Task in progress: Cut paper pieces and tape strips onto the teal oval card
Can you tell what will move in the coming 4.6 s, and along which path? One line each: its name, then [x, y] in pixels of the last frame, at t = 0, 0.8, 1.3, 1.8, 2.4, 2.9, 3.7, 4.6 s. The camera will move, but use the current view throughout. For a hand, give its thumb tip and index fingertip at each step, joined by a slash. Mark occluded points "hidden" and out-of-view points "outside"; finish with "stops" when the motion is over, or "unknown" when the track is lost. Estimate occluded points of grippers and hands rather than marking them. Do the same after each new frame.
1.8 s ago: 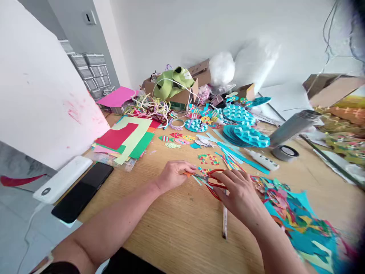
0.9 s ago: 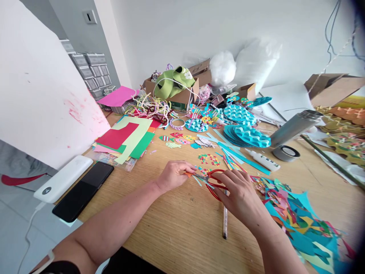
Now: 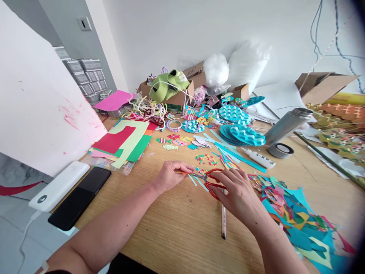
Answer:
orange paper cutout with green and blue strips: [187, 174] [187, 174] [188, 175] [188, 174] [187, 166] [193, 175] [187, 167] [194, 186]
left hand: [192, 174]/[193, 174] [193, 175]/[192, 174] [194, 176]/[193, 175] [194, 177]/[193, 176] [190, 168]/[186, 166] [198, 179]/[198, 176] [187, 166]/[188, 164] [200, 186]/[198, 184]
right hand: [210, 183]/[208, 177] [211, 183]/[209, 177] [210, 184]/[208, 177] [208, 185]/[206, 178] [208, 176]/[211, 175] [201, 181]/[210, 177] [202, 178]/[206, 178] [200, 182]/[207, 178]

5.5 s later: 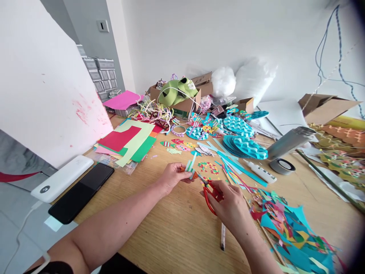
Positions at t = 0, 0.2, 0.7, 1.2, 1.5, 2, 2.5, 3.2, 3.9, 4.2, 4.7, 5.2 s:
right hand: [204, 191]/[208, 187] [205, 191]/[209, 187] [205, 192]/[208, 187] [205, 191]/[208, 187] [205, 191]/[207, 187] [204, 192]/[208, 188] [205, 191]/[207, 189] [200, 193]/[203, 195] [197, 196]/[201, 199] [196, 198]/[201, 199] [196, 198]/[202, 198] [198, 196]/[202, 197]

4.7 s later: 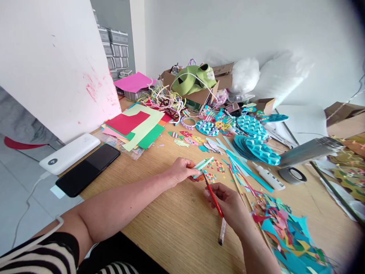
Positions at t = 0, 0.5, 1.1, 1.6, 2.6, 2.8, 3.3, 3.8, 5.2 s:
right hand: [202, 193]/[207, 194] [204, 191]/[207, 192] [205, 189]/[209, 192] [208, 189]/[209, 192] stops

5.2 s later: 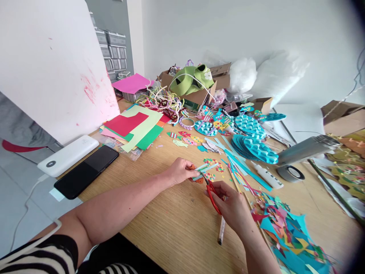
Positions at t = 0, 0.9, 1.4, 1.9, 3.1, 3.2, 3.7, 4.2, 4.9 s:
right hand: [207, 190]/[208, 190] [207, 189]/[208, 190] [207, 189]/[208, 190] [207, 190]/[208, 190] [203, 193]/[207, 193] [203, 193]/[207, 193] [203, 194]/[206, 196] [203, 196]/[206, 198] [204, 196]/[209, 199]

